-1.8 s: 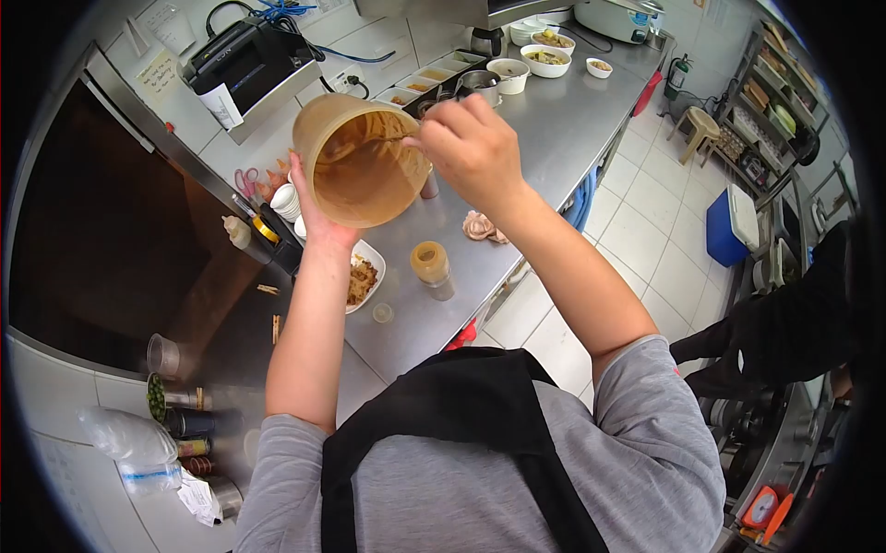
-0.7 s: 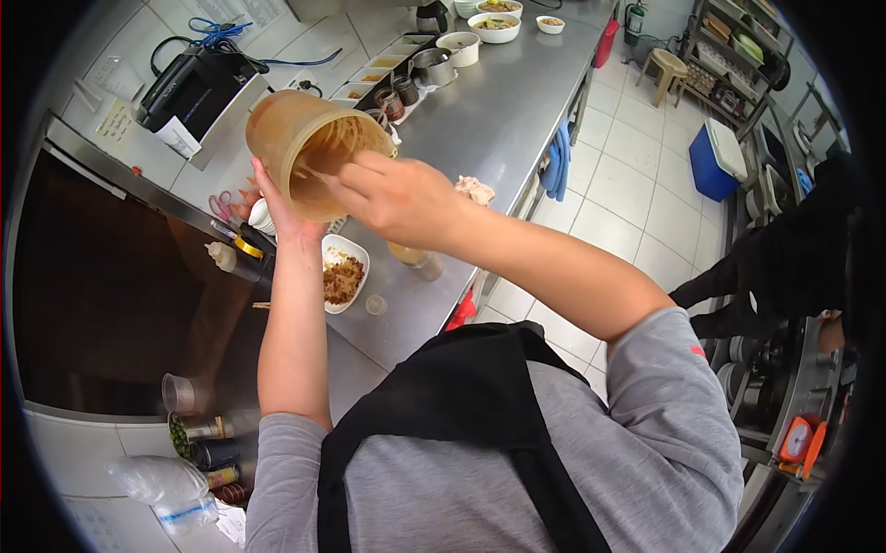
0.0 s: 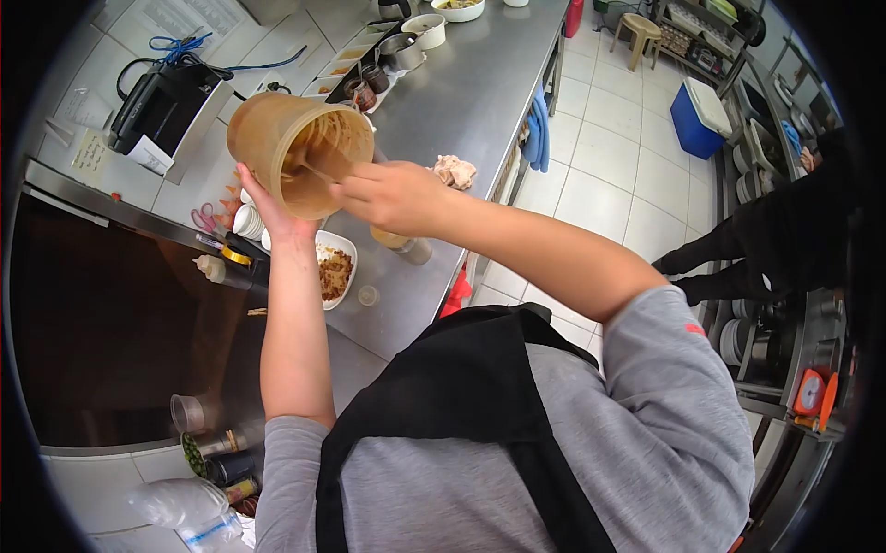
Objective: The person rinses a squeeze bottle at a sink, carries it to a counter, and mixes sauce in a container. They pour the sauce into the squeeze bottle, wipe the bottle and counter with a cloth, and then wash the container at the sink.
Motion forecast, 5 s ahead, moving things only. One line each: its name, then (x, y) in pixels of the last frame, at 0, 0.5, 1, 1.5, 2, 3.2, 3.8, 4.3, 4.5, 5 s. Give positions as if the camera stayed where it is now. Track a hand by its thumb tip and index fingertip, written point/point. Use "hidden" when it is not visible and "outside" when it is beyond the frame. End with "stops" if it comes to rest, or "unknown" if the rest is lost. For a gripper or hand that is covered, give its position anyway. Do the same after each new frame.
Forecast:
large plastic sauce container: (300, 152) (295, 158) (309, 161) (310, 162) (309, 134) (311, 153) (314, 160) (308, 163) (312, 165) hidden
metal spoon: (318, 171) (318, 178) (354, 173) (349, 146) hidden (315, 198) (336, 180) (353, 188) (368, 158) (371, 170)
left hand: (240, 165)/(273, 132) (237, 172)/(268, 137) (250, 176)/(281, 142) (256, 178)/(290, 140) (246, 174)/(281, 130) (253, 175)/(283, 139) (255, 177)/(286, 141) stops
right hand: (362, 208)/(343, 194) (359, 205)/(347, 192) (385, 191)/(383, 180) (361, 169)/(355, 159) (303, 195)/(288, 178) (350, 230)/(321, 214) (380, 207)/(354, 192) (395, 206)/(384, 191) (395, 174)/(386, 158) (402, 183)/(393, 169)

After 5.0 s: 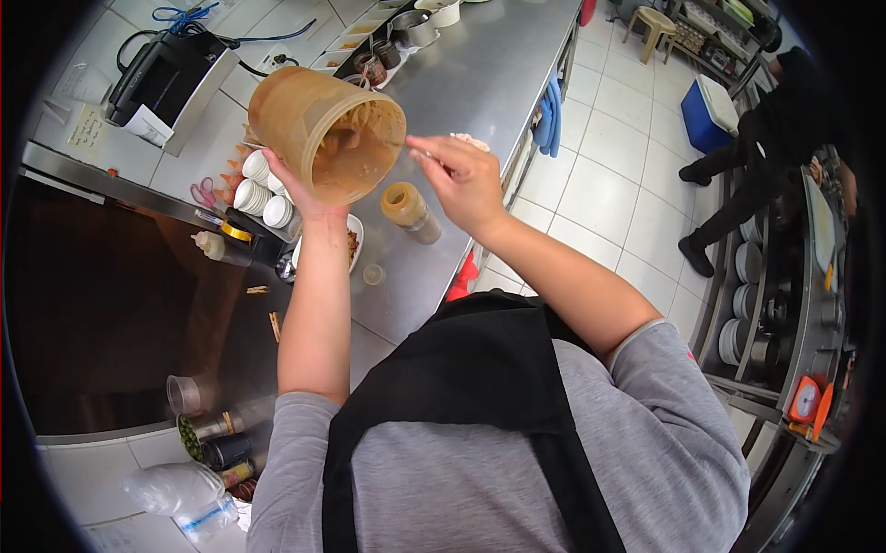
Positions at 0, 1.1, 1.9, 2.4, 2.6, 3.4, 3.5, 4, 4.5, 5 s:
large plastic sauce container: hidden (340, 138) (346, 135) (343, 132) (344, 132) (345, 130) (345, 129) (349, 139) (256, 150) (298, 363)
metal spoon: (388, 141) (421, 168) (433, 177) (431, 190) (429, 182) (429, 188) (429, 189) (402, 149) (300, 172) (323, 374)
pale pink cloth: (471, 142) (471, 142) (471, 142) (471, 142) (471, 142) (471, 142) (471, 142) (471, 142) (471, 142) (449, 161)
right hand: (420, 156)/(412, 140) (461, 187)/(453, 172) (484, 191)/(475, 177) (492, 204)/(483, 194) (491, 197)/(480, 187) (494, 203)/(485, 192) (497, 202)/(487, 193) (456, 161)/(451, 148) (464, 135)/(464, 107) (472, 173)/(457, 150)

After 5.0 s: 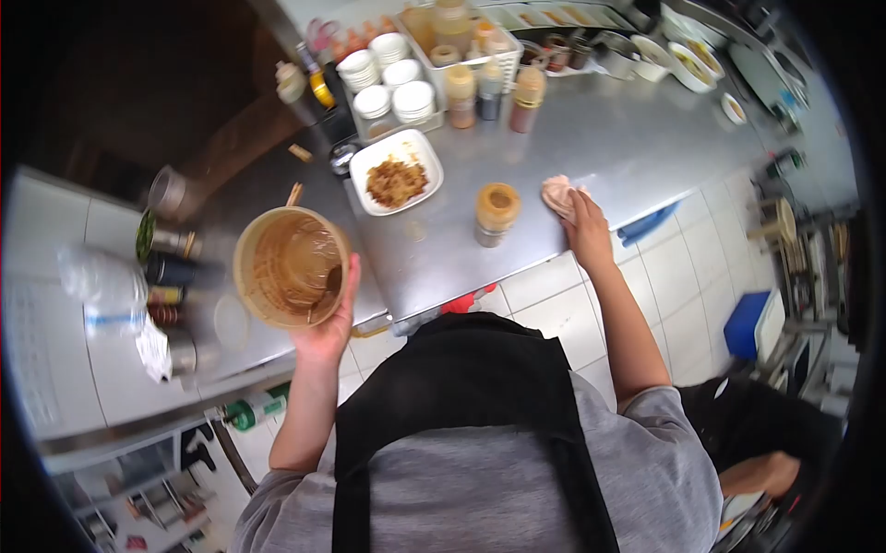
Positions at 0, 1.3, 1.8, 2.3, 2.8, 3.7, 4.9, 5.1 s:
metal spoon: (307, 286) (273, 246) stops
squeeze bottle of tan sauce: (496, 213) (505, 211) (499, 214) (504, 217) (513, 227) (517, 289) (431, 33) hidden
clear nozzle cap: (415, 231) (415, 231) (411, 226) (496, 203) (509, 222) (490, 290) hidden hidden
pale pink cloth: (559, 196) (528, 222) (570, 218) stops
round translucent lid: (231, 324) (231, 324) (231, 324) (231, 324) (231, 324) (231, 324) (239, 310) (202, 290)
left hand: (286, 273)/(316, 248) (514, 234)/(501, 183) (424, 236)/(403, 211) (503, 221)/(499, 179) (513, 245)/(501, 213) (518, 314)/(499, 271) (242, 313)/(214, 291) (197, 289)/(176, 259)
right hand: (565, 220)/(571, 193) (519, 243)/(522, 205) (549, 215)/(578, 175) (478, 233)/(506, 189) (486, 255)/(508, 210) (517, 340)/(496, 279) (415, 43)/(423, 27) (553, 185)/(545, 168)

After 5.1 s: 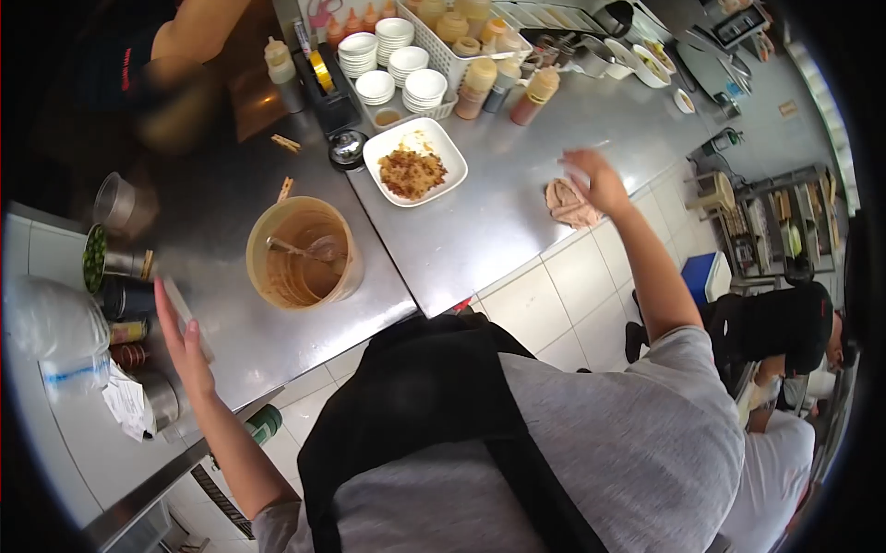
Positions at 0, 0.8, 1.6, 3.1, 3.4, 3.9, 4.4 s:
large plastic sauce container: (305, 253) (328, 259) (270, 354) outside outside outside outside
pale pink cloth: (570, 202) (580, 150) (492, 237) (241, 425) (255, 458) outside outside
round translucent lid: (187, 318) (374, 240) outside outside outside outside outside
left hand: (198, 317)/(157, 279) (349, 294)/(330, 198) (291, 434)/(194, 437) outside outside outside outside
right hand: (570, 175)/(562, 160) (573, 152)/(591, 137) (511, 248)/(503, 227) (249, 434)/(236, 430) (255, 466)/(253, 460) outside outside

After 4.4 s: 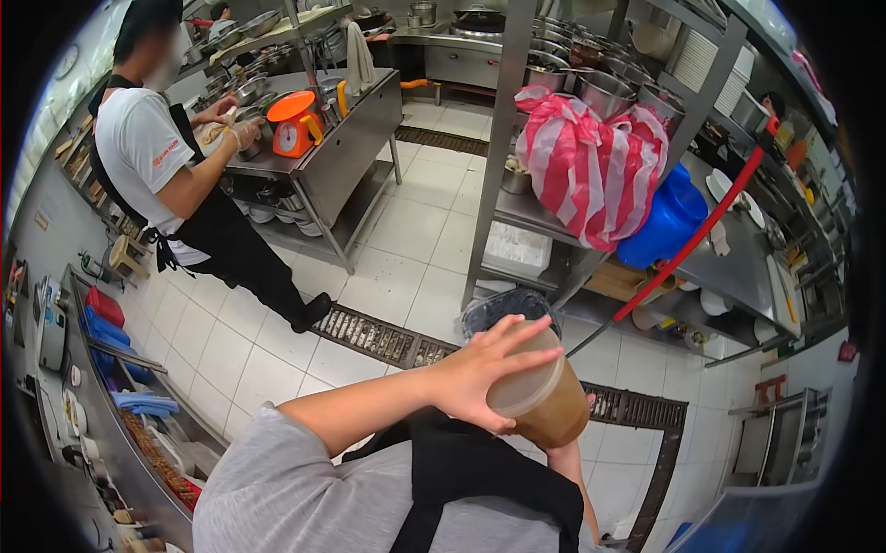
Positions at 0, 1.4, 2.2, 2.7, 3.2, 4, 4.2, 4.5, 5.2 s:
large plastic sauce container: (537, 390) (473, 228) (616, 340) (675, 415) (641, 358) (593, 280) (567, 276) (539, 284) (283, 435)
pale pink cloth: (590, 402) (554, 233) hidden hidden (675, 405) (566, 361) (534, 371) (489, 383) hidden
round translucent lid: (525, 371) (414, 204) (596, 302) (678, 396) (633, 336) (575, 223) (574, 254) (539, 261) (308, 391)
left hand: (503, 418)/(558, 347) (427, 261)/(430, 164) (583, 365)/(621, 263) (654, 443)/(710, 361) (616, 390)/(663, 305) (549, 259)/(604, 201) (539, 282)/(609, 243) (507, 295)/(575, 244) (269, 408)/(353, 397)
right hand: (586, 392)/(544, 381) (553, 220)/(511, 219) (672, 383)/(638, 344) (703, 457)/(692, 423) (690, 396)/(688, 382) (605, 328)/(600, 318) (631, 426)/(638, 421) (513, 370)/(513, 371) (304, 516)/(302, 514)

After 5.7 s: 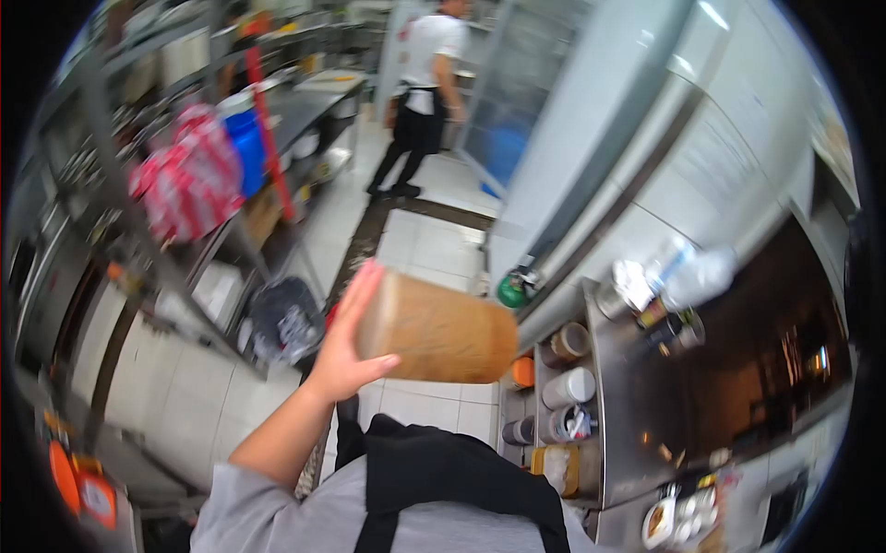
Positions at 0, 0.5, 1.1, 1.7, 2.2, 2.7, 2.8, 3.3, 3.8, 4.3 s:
large plastic sauce container: (439, 329) (478, 293) (578, 278) (654, 342) (665, 356) (669, 351) (670, 349) (669, 339) stops
pale pink cloth: hidden (490, 500) (522, 457) (612, 466) (624, 457) (621, 459) (613, 459) (616, 416) (620, 398) (613, 403)
round translucent lid: (375, 318) (426, 264) (560, 247) (651, 319) (670, 347) (672, 347) (673, 347) (669, 336) (669, 335) (674, 329)
left hand: (399, 363)/(378, 270) (439, 294)/(422, 230) (557, 278)/(572, 235) (640, 337)/(666, 306) (658, 365)/(681, 356) (660, 360)/(684, 360) (660, 359)/(684, 361) (656, 345)/(679, 350) (657, 345)/(681, 349) (657, 337)/(684, 341)
right hand: (526, 485)/(524, 485) (491, 492)/(490, 487) (523, 454)/(528, 452) (624, 461)/(633, 452) (629, 454)/(642, 451) (633, 456)/(644, 454) (628, 458)/(640, 458) (619, 416)/(634, 417) (627, 398)/(639, 397) (628, 400)/(639, 398)

